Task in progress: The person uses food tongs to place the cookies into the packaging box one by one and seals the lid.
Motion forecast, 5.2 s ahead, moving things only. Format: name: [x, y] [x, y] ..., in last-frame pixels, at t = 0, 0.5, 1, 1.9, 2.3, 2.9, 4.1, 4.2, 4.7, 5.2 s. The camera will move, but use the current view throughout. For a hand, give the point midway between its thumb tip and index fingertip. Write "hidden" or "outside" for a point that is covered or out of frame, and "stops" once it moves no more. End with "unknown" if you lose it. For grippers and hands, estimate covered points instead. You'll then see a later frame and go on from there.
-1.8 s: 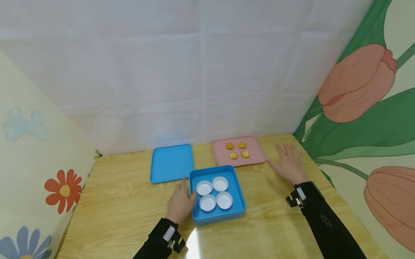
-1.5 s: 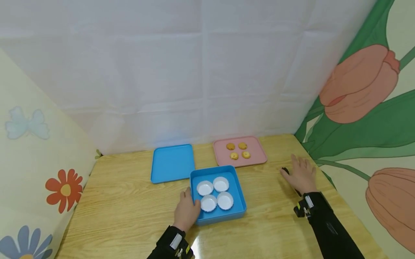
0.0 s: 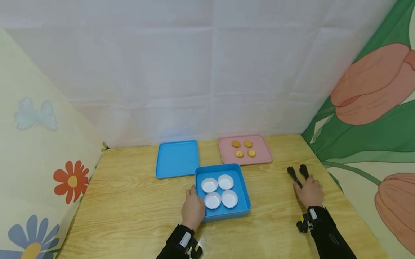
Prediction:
black-tipped metal food tongs: [310, 194] [295, 177] [276, 160] [268, 162] [270, 162] [269, 162] [259, 177] [257, 180] [255, 187] [253, 188]
pale yellow cookie: [252, 153] [252, 153] [252, 153] [252, 153] [253, 152] [252, 152] [231, 164] [229, 169] [226, 179] [225, 183]
right hand: [299, 181] [283, 164] [262, 150] [254, 157] [252, 158] [252, 158] [236, 168] [234, 173] [230, 181] [228, 183]

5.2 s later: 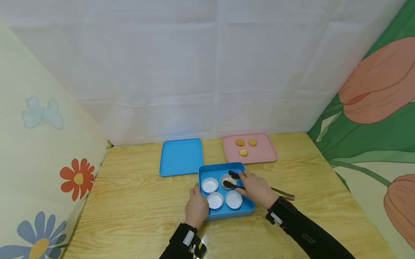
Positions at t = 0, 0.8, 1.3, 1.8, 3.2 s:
black-tipped metal food tongs: [257, 188] [267, 167] [272, 151] [273, 148] [269, 149]
right hand: [232, 182] [246, 157] [253, 139] [256, 143] [253, 147]

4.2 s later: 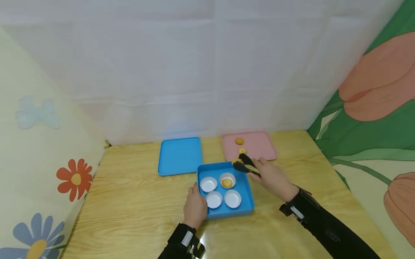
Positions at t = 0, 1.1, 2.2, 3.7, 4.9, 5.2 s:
black-tipped metal food tongs: [270, 177] [264, 200] [271, 160] [262, 155] [246, 169] [239, 178]
golden brown chip cookie: [239, 161] [232, 196] stops
pale yellow cookie: [243, 150] [243, 150] [243, 150] [244, 148] [217, 158] [210, 176]
right hand: [245, 168] [238, 198] [250, 150] [244, 156] [220, 162] [213, 177]

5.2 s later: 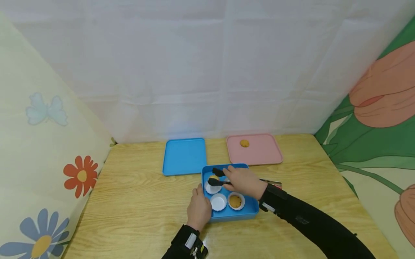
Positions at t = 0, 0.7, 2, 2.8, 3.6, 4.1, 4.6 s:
black-tipped metal food tongs: [244, 181] [244, 184] [266, 151] [261, 148] [264, 149] [260, 160] [252, 187]
golden brown chip cookie: [244, 143] [244, 143] [244, 143] [245, 141] [246, 139] [232, 147] [218, 183]
right hand: [218, 179] [218, 185] [247, 146] [243, 147] [245, 145] [238, 153] [225, 186]

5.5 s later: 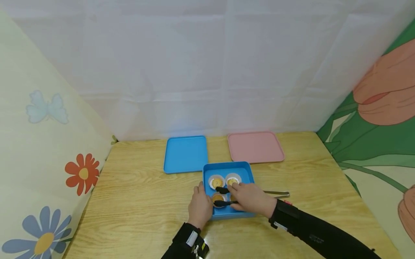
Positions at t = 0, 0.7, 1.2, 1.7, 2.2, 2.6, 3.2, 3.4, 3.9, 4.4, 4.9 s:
black-tipped metal food tongs: [250, 196] [254, 195] [286, 183] [324, 186] [337, 196] [336, 197] [335, 197] [334, 197] [335, 202] stops
left hand: [199, 189] [199, 189] [198, 189] [198, 189] [199, 189] [199, 189] [198, 189] [198, 189] [196, 183] [182, 167] [183, 170]
right hand: [223, 199] [227, 193] [262, 167] [308, 168] [322, 180] [321, 184] [319, 187] [319, 187] [319, 183] [308, 179] [299, 181]

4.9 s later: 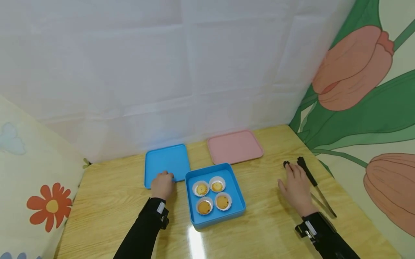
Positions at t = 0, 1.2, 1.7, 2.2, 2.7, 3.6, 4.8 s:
blue square box lid: [167, 165] [163, 157] [171, 144] [179, 151] [201, 169] [211, 184] [213, 191]
left hand: [166, 181] [161, 163] [161, 157] [161, 157] [173, 166] [177, 181] [181, 189]
right hand: [279, 174] [257, 184] [233, 191] [234, 192] [231, 184] [230, 180] [233, 189]

